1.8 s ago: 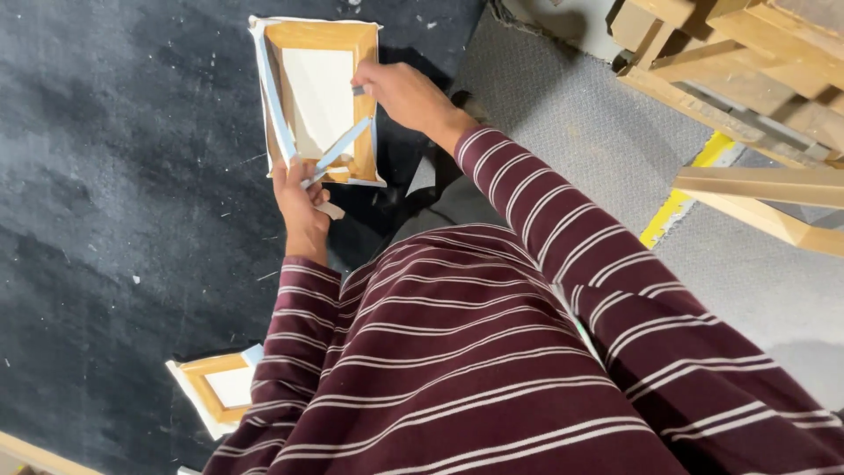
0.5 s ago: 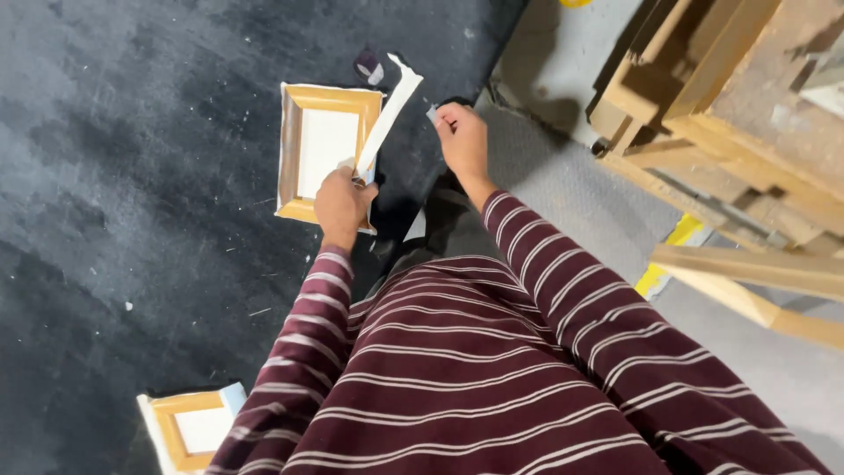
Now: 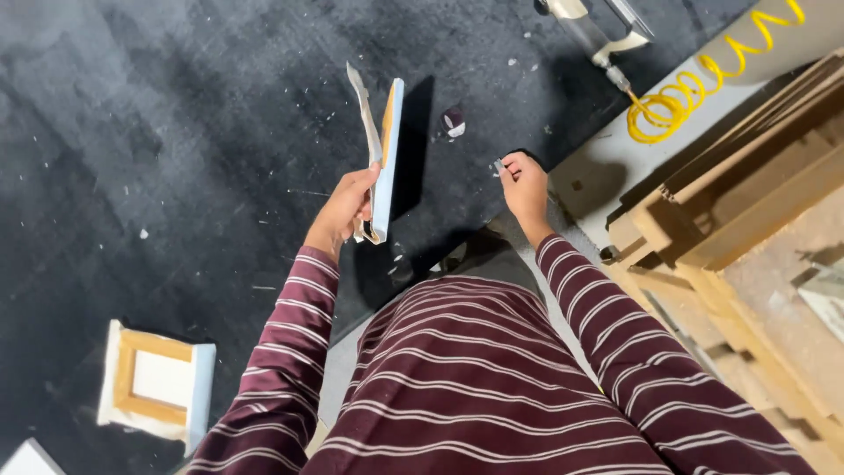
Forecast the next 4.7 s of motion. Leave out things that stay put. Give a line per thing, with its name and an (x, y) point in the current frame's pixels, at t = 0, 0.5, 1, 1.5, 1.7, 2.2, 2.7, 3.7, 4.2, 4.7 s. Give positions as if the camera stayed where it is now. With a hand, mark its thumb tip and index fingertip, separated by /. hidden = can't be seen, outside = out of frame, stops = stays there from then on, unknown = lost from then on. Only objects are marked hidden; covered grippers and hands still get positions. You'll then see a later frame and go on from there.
small wood-framed canvas: (386, 158) (381, 165) (389, 159) (395, 163) (390, 160) (399, 159) stops
razor blade: (497, 168) (515, 143) (515, 143) (515, 143) (515, 143) (515, 143) (515, 143) (515, 143) (517, 136) (468, 165)
pneumatic staple gun: (596, 20) (596, 20) (547, 59) (450, 188) (446, 183) (448, 172) (449, 126) (583, 46) (589, 52) (589, 52)
left hand: (380, 169)/(385, 191) (376, 175)/(387, 184) (395, 187)/(400, 180) (400, 185)/(406, 176) (398, 183)/(404, 170) (395, 189)/(400, 178) (395, 188)/(394, 178) (441, 190)/(430, 188) (451, 175)/(447, 173) (449, 181)/(442, 181)
right hand: (502, 170)/(503, 165) (558, 64)/(583, 16) (540, 85)/(552, 75) (458, 208)/(468, 198) (457, 203)/(467, 195) (455, 188)/(474, 179) (455, 145)/(484, 139) (560, 85)/(566, 42) (517, 140)/(520, 130) (471, 167)/(470, 159)

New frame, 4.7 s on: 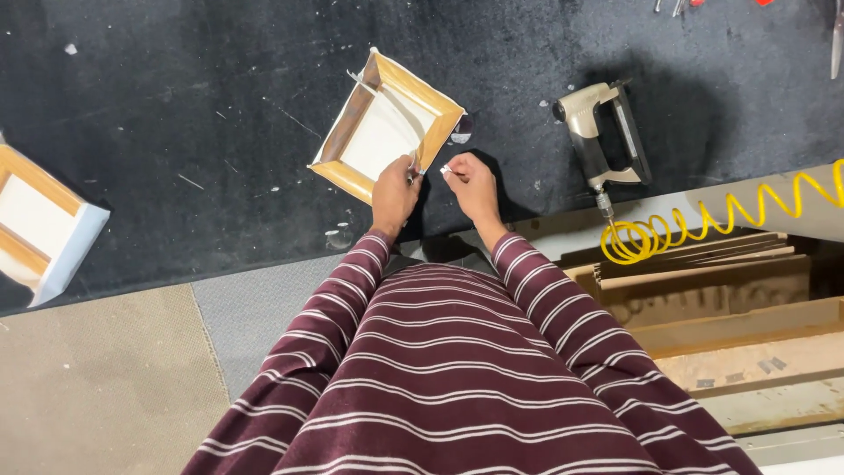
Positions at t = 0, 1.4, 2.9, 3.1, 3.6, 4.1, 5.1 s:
small wood-framed canvas: (386, 133) (378, 132) (378, 161) (372, 158) (371, 159) (379, 170) (374, 161)
orange-handled screwdriver: hidden outside (438, 257) (431, 251) (430, 246) (420, 253) (429, 247)
left hand: (420, 178)/(414, 175) (418, 173)/(402, 172) (384, 222)/(371, 201) (380, 223)/(366, 204) (379, 220)/(364, 205) (375, 230)/(365, 208) (378, 221)/(371, 187)
right hand: (447, 176)/(450, 168) (670, 9)/outside (451, 269)/(448, 246) (452, 269)/(451, 240) (446, 265)/(443, 243) (437, 269)/(432, 251) (447, 262)/(450, 241)

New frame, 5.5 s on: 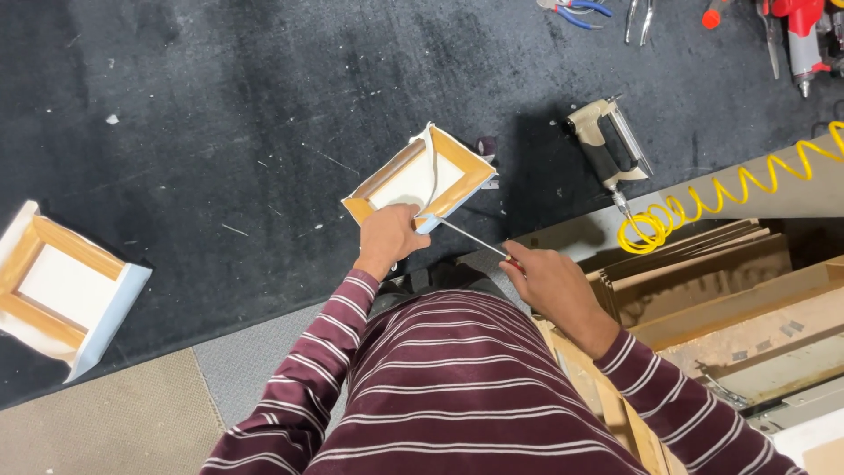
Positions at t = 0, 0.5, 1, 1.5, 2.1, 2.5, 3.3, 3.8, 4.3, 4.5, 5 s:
right hand: (503, 267)/(502, 250) (503, 270)/(504, 254) (501, 267)/(502, 252) (494, 264)/(488, 250) (490, 263)/(480, 257) (514, 270)/(507, 250) (509, 263)/(501, 248) (498, 260)/(491, 248) (488, 268)/(483, 257) (489, 275)/(479, 264) (488, 273)/(476, 264)

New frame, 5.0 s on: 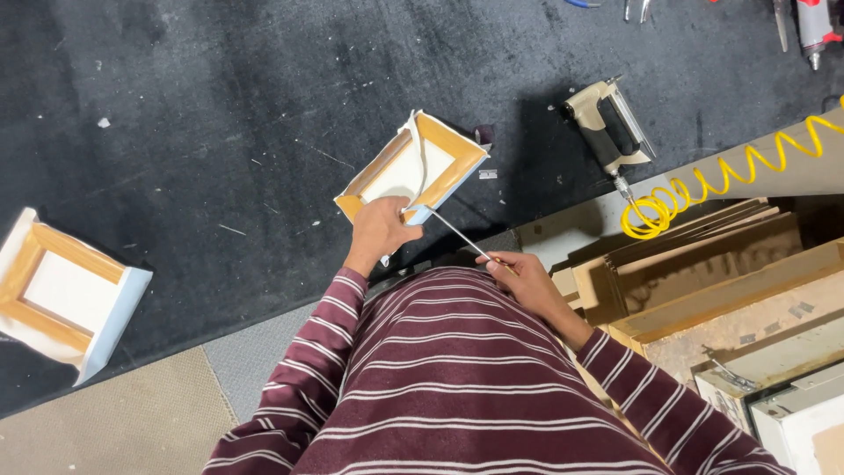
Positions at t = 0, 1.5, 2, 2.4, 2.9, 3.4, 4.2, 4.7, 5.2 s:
small wood-framed canvas: (410, 175) (409, 172) (398, 185) (420, 151) (430, 132) (409, 125) (407, 139) (405, 140) (409, 147)
orange-handled screwdriver: (477, 248) (447, 222) (642, 111) (685, 41) stops
blue-handled cutting pliers: (579, 3) (579, 3) (579, 3) (579, 3) (565, 10) (594, 47) (469, 161) (459, 164) (478, 131)
left hand: (426, 233)/(408, 218) (423, 209)/(415, 212) (399, 186)/(385, 212) (427, 156)/(415, 189) (437, 136)/(433, 164) (442, 152)/(409, 153) (450, 178)/(424, 165) (446, 177)/(421, 166) (445, 186)/(419, 163)
right hand: (488, 266)/(476, 257) (457, 241)/(452, 241) (634, 142)/(635, 121) (644, 47)/(664, 8) (564, 35)/(573, 12) (582, 71)/(576, 48) (490, 197)/(485, 157) (474, 195)/(473, 173) (471, 177)/(467, 157)

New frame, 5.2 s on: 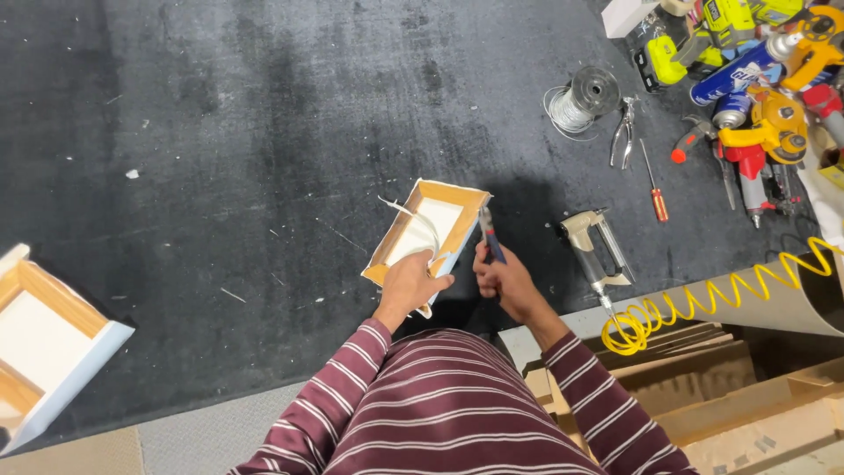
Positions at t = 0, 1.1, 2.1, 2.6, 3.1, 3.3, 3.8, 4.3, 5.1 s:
razor blade: (492, 275) (492, 275) (492, 275) (487, 283) (448, 295) (442, 293) (442, 295) (441, 297) (425, 302)
blue-handled cutting pliers: (491, 237) (656, 289) (557, 177) (562, 182) (562, 182) hidden hidden hidden hidden
right hand: (481, 277)/(479, 258) (649, 305)/(665, 289) (558, 210)/(563, 183) (483, 290)/(486, 278) (447, 299)/(453, 294) (440, 297)/(445, 292) (440, 297)/(441, 291) (438, 299)/(440, 292) (424, 308)/(424, 302)

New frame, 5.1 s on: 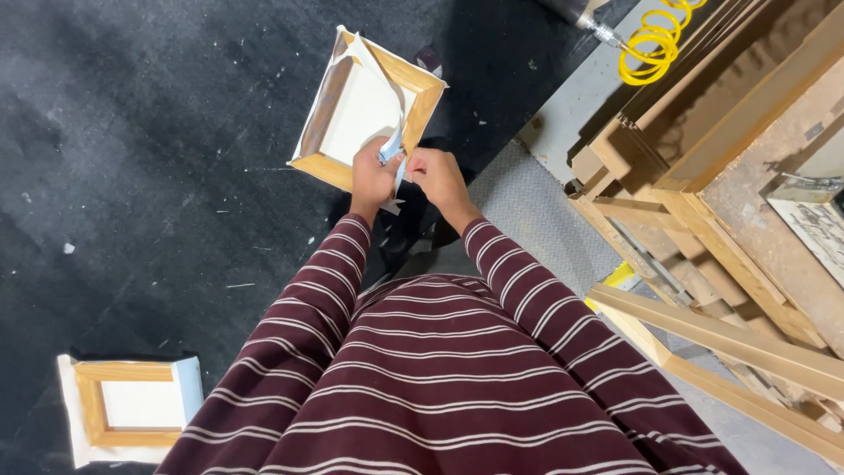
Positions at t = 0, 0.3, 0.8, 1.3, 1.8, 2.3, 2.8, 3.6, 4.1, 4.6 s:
small wood-framed canvas: (367, 113) (368, 115) (368, 116) (367, 116) (368, 118) (368, 120) (369, 118) (384, 171) (394, 159) (389, 156)
razor blade: (404, 169) (399, 185) (393, 194) (392, 196) (389, 197) (389, 200) (389, 203) (456, 220) (488, 181) (486, 176)
left hand: (403, 151)/(401, 146) (399, 150)/(399, 146) (396, 148)/(394, 145) (392, 145)/(390, 135) (387, 141)/(381, 129) (379, 132)/(369, 118) (345, 154)/(340, 138) (413, 204)/(402, 210) (460, 184)/(453, 176) (462, 181)/(458, 175)
right hand: (408, 175)/(403, 169) (404, 184)/(401, 181) (398, 200)/(397, 195) (396, 202)/(391, 196) (398, 204)/(390, 200) (396, 204)/(389, 202) (391, 208)/(391, 208) (458, 219)/(458, 221) (486, 184)/(490, 183) (481, 180)/(485, 179)

